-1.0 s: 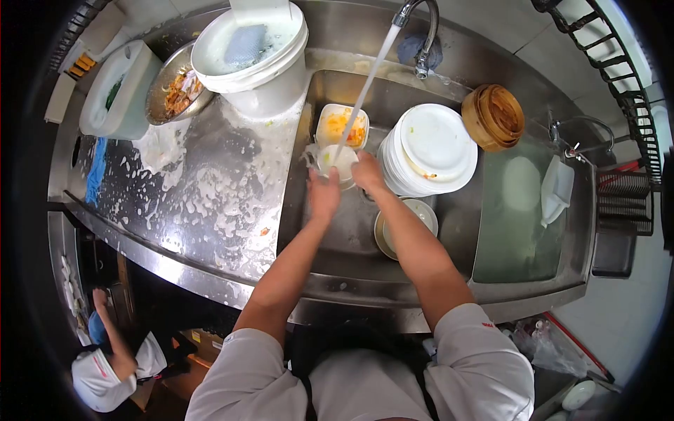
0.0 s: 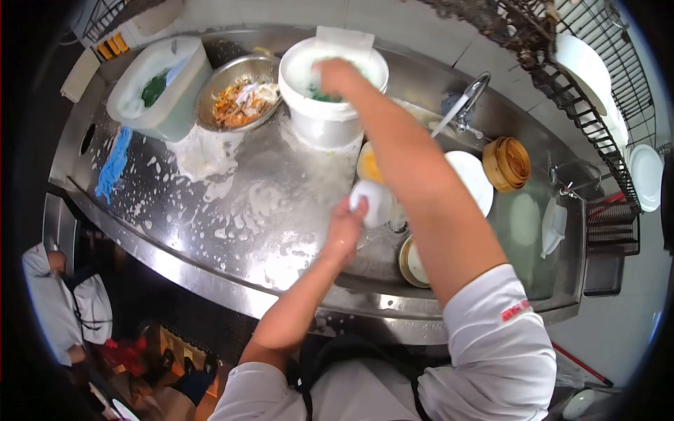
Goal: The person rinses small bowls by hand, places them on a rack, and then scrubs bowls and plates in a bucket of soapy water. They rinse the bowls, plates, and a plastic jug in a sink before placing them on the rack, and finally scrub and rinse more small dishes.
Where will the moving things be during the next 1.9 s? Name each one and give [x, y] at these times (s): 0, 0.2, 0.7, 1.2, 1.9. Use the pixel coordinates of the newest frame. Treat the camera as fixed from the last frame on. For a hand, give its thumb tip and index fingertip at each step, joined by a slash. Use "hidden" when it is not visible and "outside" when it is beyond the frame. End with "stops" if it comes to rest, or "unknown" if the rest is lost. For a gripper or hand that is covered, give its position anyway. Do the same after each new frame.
small white bowl: [370, 202] [328, 181] [317, 188] [318, 204] [409, 208]
soapy scrubbing sponge: [329, 86] [349, 106] [340, 177] [348, 193] [443, 229]
left hand: [360, 196]/[366, 195] [304, 172]/[318, 169] [305, 186]/[301, 181] [298, 188]/[322, 182] [378, 272]/[377, 265]
right hand: [314, 81]/[318, 68] [318, 124]/[329, 108] [326, 171]/[318, 178] [337, 198]/[332, 188] [446, 226]/[445, 222]

